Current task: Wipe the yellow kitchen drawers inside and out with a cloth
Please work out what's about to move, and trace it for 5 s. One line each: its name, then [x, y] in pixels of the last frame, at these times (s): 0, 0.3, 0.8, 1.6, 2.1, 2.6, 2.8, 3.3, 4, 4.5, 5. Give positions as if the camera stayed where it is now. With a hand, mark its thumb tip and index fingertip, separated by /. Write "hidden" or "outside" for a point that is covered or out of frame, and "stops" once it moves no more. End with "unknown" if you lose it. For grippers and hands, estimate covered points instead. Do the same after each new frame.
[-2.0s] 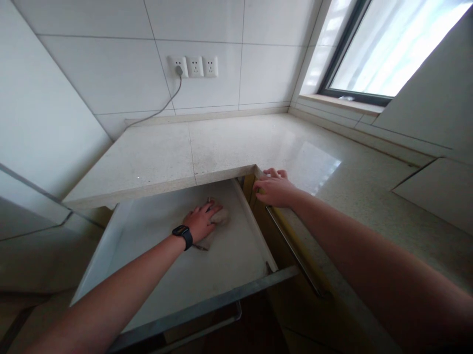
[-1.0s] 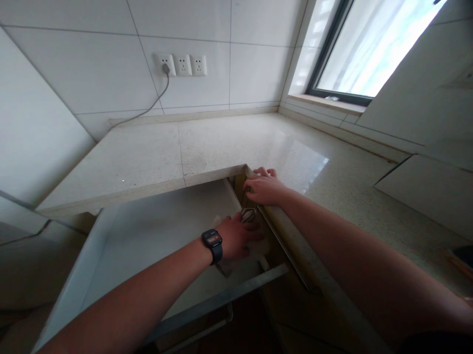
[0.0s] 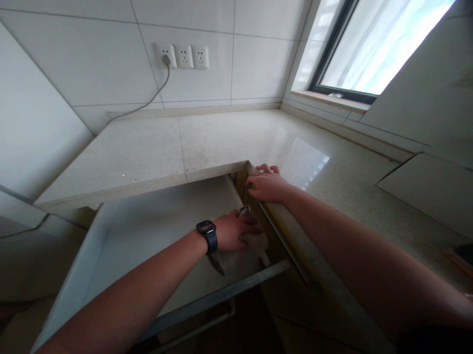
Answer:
light grey cleaning cloth: [240, 248] [259, 261] [188, 299] [94, 334] [198, 286] [199, 315] [205, 297] [223, 301] outside [145, 323] [241, 281]
left hand: [246, 245]/[262, 232] [266, 260]/[287, 243] [181, 315]/[216, 285] outside/[129, 308] [209, 315]/[220, 280] [189, 330]/[203, 291] [120, 326]/[140, 291] [79, 333]/[95, 319] [1, 344]/[41, 317] [17, 339]/[43, 328] [33, 335]/[45, 333]
right hand: [250, 191]/[248, 188] [250, 190]/[248, 188] [251, 189]/[248, 188] [255, 233]/[246, 227] [228, 306]/[210, 285] [235, 313]/[205, 267] [238, 305]/[219, 284] [247, 323]/[235, 293] outside/[58, 345] [156, 353]/[156, 301] [262, 296]/[235, 264]

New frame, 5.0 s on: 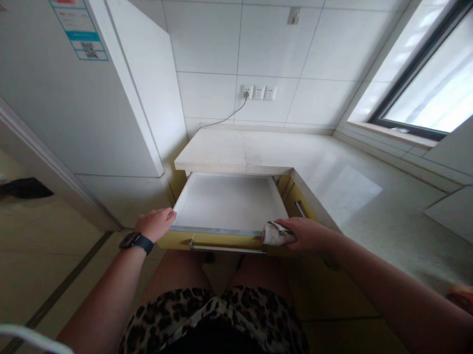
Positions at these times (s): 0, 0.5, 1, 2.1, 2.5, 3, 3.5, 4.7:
light grey cleaning cloth: [277, 233] [285, 209] [279, 224] [271, 223] stops
left hand: [177, 213]/[175, 218] [210, 216]/[208, 221] stops
right hand: [290, 244]/[274, 223] [291, 218]/[287, 200] [285, 230]/[283, 222] [278, 230]/[276, 221] [278, 230]/[277, 222] [278, 230]/[276, 221] stops

